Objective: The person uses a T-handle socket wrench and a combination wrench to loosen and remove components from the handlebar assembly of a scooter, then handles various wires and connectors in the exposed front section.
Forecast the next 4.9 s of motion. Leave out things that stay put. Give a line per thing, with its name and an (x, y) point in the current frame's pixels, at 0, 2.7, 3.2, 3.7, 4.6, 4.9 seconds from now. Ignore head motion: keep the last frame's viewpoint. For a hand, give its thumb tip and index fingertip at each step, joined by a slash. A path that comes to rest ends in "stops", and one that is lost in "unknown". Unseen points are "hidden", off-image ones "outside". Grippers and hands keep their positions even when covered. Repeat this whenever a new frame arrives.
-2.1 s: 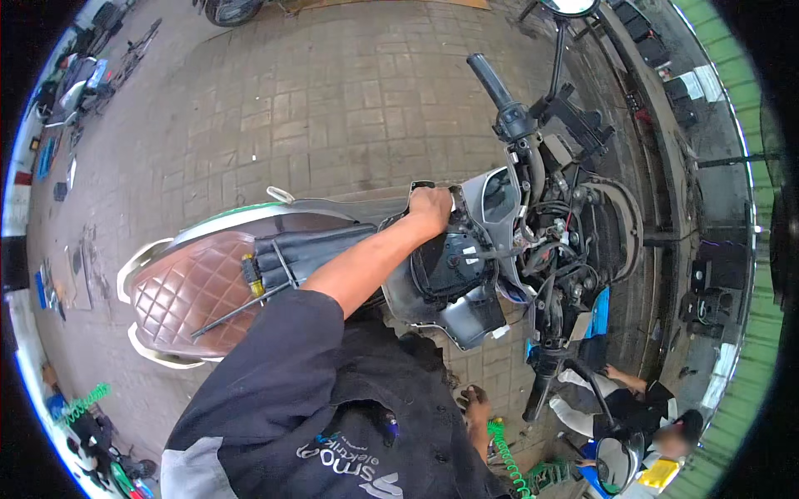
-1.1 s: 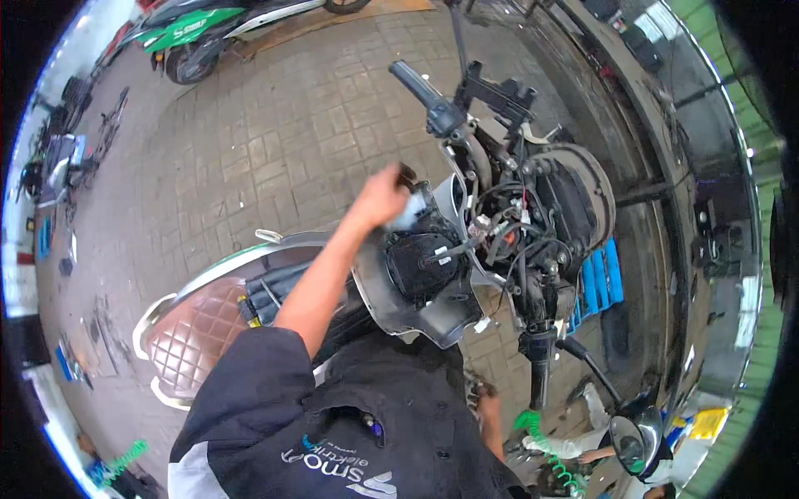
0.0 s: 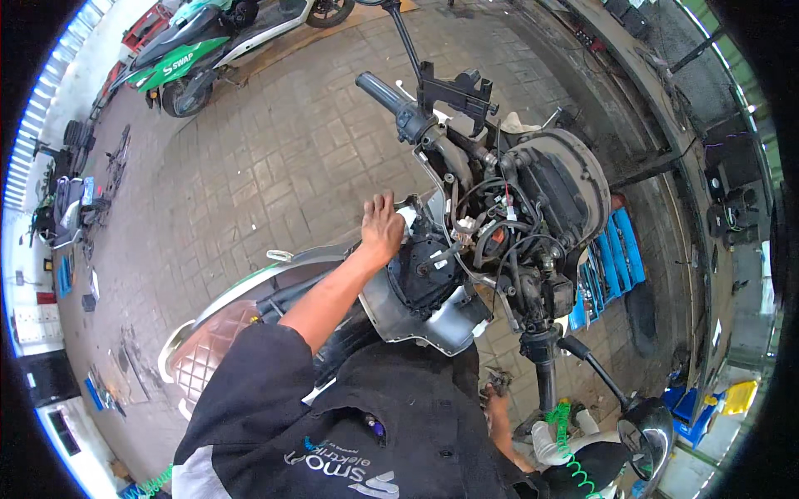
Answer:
black T-handle socket wrench: (277, 311) (277, 311) (277, 311) (266, 368) (725, 401) (710, 331)
right hand: (489, 383)/(489, 382) (537, 327)/(546, 319) (319, 352)/(310, 333) (292, 360)/(280, 353) unknown

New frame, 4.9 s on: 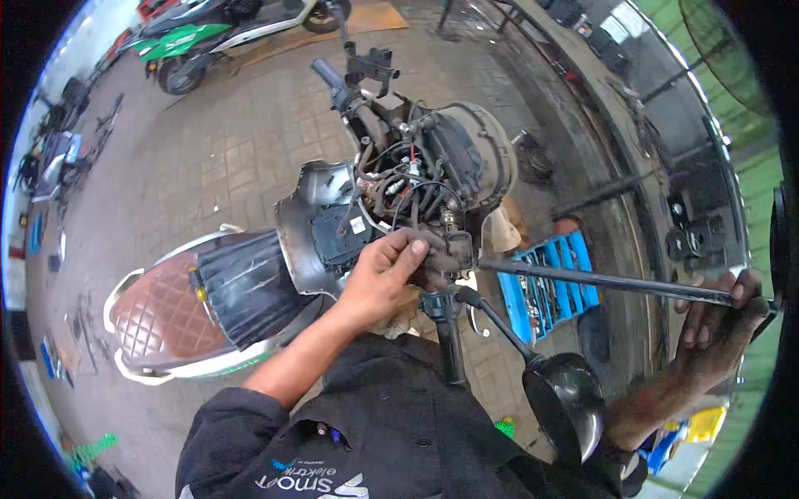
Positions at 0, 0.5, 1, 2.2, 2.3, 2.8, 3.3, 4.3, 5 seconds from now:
black T-handle socket wrench: (649, 288) (586, 234) (608, 208) (569, 219) (559, 211) (468, 256) (449, 289) (425, 222) (449, 258)
left hand: (426, 242)/(442, 243) (439, 268)/(446, 252) (439, 260)/(444, 248) (437, 276)/(439, 247) (438, 277)/(438, 247) (398, 294)/(418, 293) (391, 278)/(411, 275) (397, 275)/(415, 273) (411, 264)/(428, 263)
right hand: (754, 304)/(740, 280) (724, 186)/(682, 176) (692, 158)/(646, 158) (522, 261)/(526, 229) (505, 276)/(515, 237) (487, 298)/(453, 242) (522, 293)/(492, 285) (484, 269)/(479, 229) (502, 295)/(486, 254)

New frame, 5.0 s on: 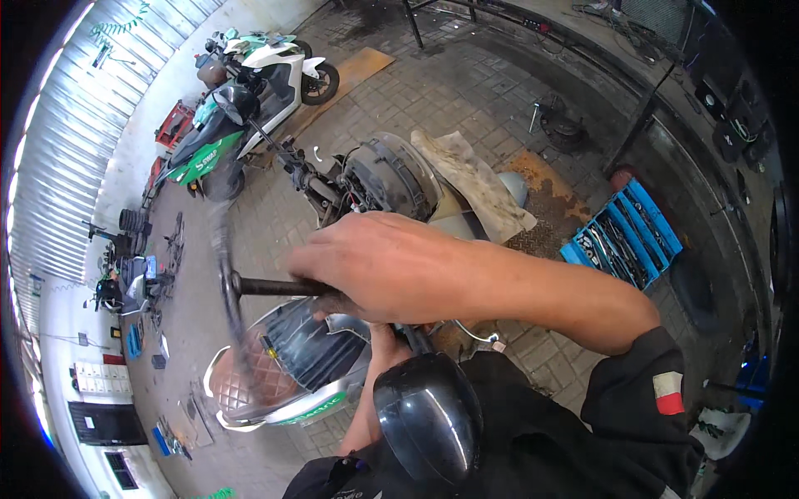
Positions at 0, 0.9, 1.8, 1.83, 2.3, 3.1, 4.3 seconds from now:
black T-handle socket wrench: (293, 288) (375, 252) (385, 342) (386, 349) (405, 384) (406, 410) (395, 403)
left hand: (379, 291)/(409, 284) (408, 286)/(426, 286) (427, 301)/(442, 280) (422, 302)/(438, 279) (424, 317)/(445, 305) (417, 316)/(425, 293) (404, 289)/(439, 289)
right hand: (327, 307)/(308, 278) (358, 285)/(359, 260) (382, 357)/(381, 342) (383, 363)/(383, 349) (402, 393)/(407, 396) (399, 415)/(421, 425) (390, 407)/(403, 416)

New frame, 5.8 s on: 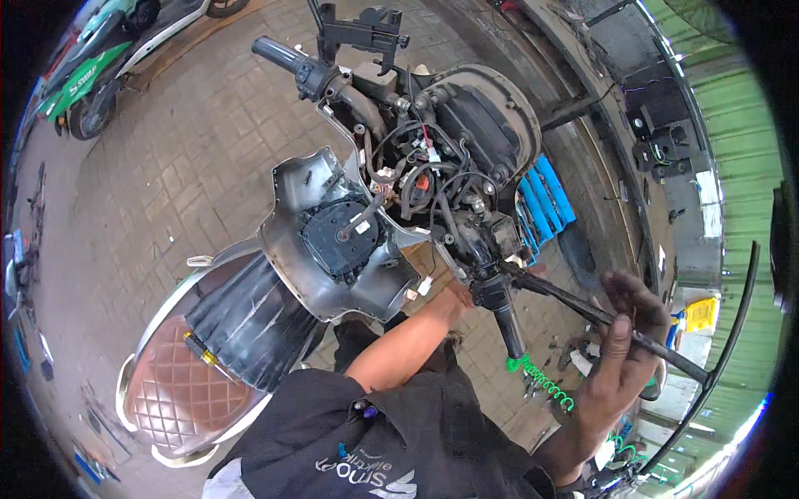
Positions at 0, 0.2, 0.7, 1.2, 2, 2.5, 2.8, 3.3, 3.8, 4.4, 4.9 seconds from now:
black T-handle socket wrench: (624, 332) (633, 319) (630, 310) (627, 307) (633, 336) (623, 305) (617, 311) (626, 315) (624, 344) (602, 331) (613, 331)
left hand: (501, 255)/(524, 249) (500, 250)/(525, 244) (502, 255)/(526, 246) (502, 252)/(530, 247) (489, 265)/(510, 268) (429, 319)/(416, 304) (534, 326)/(552, 287) (584, 312)/(591, 287) (575, 288)/(565, 273) (485, 280)/(460, 247) (522, 330)/(498, 262)
right hand: (621, 313)/(645, 288) (624, 305)/(645, 281) (617, 295)/(616, 283) (603, 301)/(610, 287) (604, 321)/(611, 303) (585, 295)/(586, 289) (571, 294)/(585, 271) (608, 321)/(630, 282) (631, 345)/(646, 297) (604, 335)/(627, 321) (601, 329)/(609, 303)

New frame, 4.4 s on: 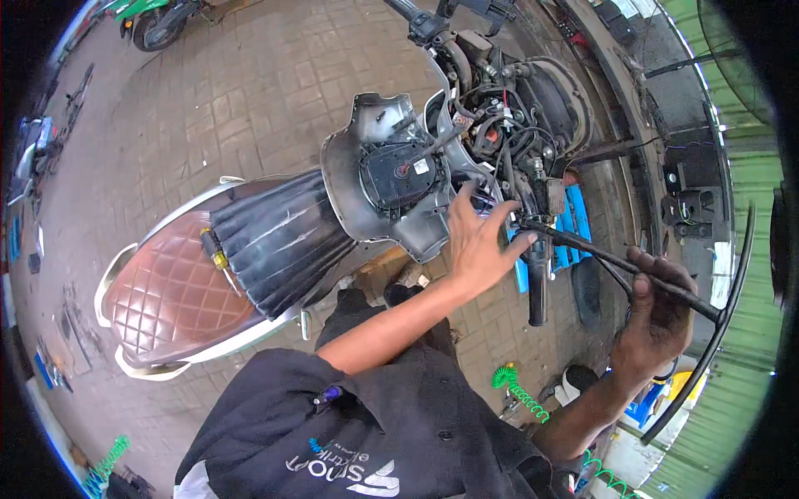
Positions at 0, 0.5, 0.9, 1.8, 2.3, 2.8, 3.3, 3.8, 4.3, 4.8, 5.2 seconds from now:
black T-handle socket wrench: (637, 271) (647, 268) (646, 268) hidden hidden (721, 179) (693, 187) (682, 204) (703, 236) (689, 230) (687, 202)
left hand: (526, 239)/(511, 201) (560, 275)/(557, 193) (675, 287)/(702, 236) (530, 192)/(497, 152) (535, 188)/(505, 140) (752, 130)/(732, 143) (729, 183)/(719, 173) (721, 223)/(722, 203) (721, 217)/(720, 213) (708, 186)/(698, 194) (710, 171)/(701, 170)
right hand: (639, 272)/(658, 263) (638, 261)/(643, 244) (582, 269)/(616, 239) (506, 212)/(488, 228) (502, 213)/(483, 217) (664, 379)/(665, 371) (567, 238)/(585, 218) (571, 229)/(578, 218) (535, 276)/(533, 276) (518, 243)/(507, 242) (520, 244)/(507, 237)

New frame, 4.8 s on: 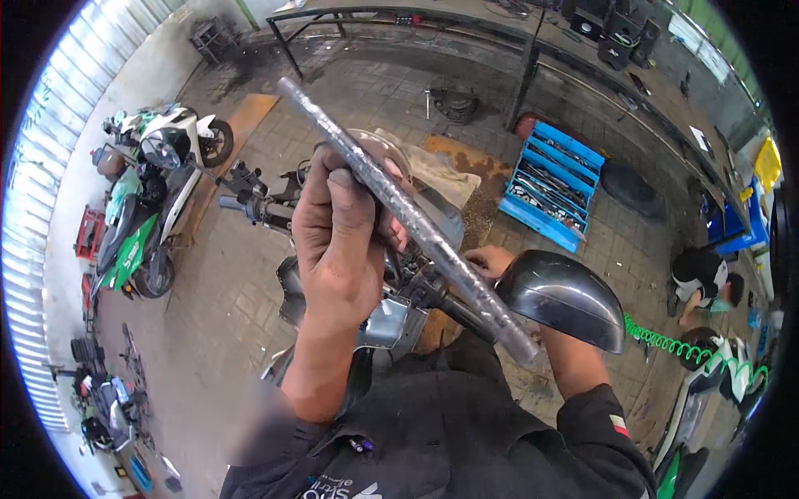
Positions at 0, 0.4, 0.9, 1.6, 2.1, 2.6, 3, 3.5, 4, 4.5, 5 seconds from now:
black T-handle socket wrench: (390, 231) (395, 178) (384, 196) (393, 193) (374, 240) (371, 247) (413, 233) (418, 224) (461, 173) (475, 188) (485, 220)
left hand: (332, 178)/(382, 161) (358, 121)/(390, 108) (302, 144)/(401, 88) (306, 89)/(438, 114) (347, 85)/(398, 169) (408, 175)/(381, 103) (429, 105)/(458, 183) (430, 191)/(474, 211) (478, 155)/(504, 181) (471, 173)/(498, 194) (499, 220)/(509, 206)
right hand: (461, 269)/(462, 270) (470, 264)/(461, 265) (442, 244)/(437, 248) (441, 246)/(439, 252) (452, 247)/(456, 240) (546, 200)/(521, 20) (472, 201)/(405, 123) (462, 195)/(437, 128) (468, 121)/(482, 87) (456, 79)/(491, 28) (588, 111)/(509, 12)

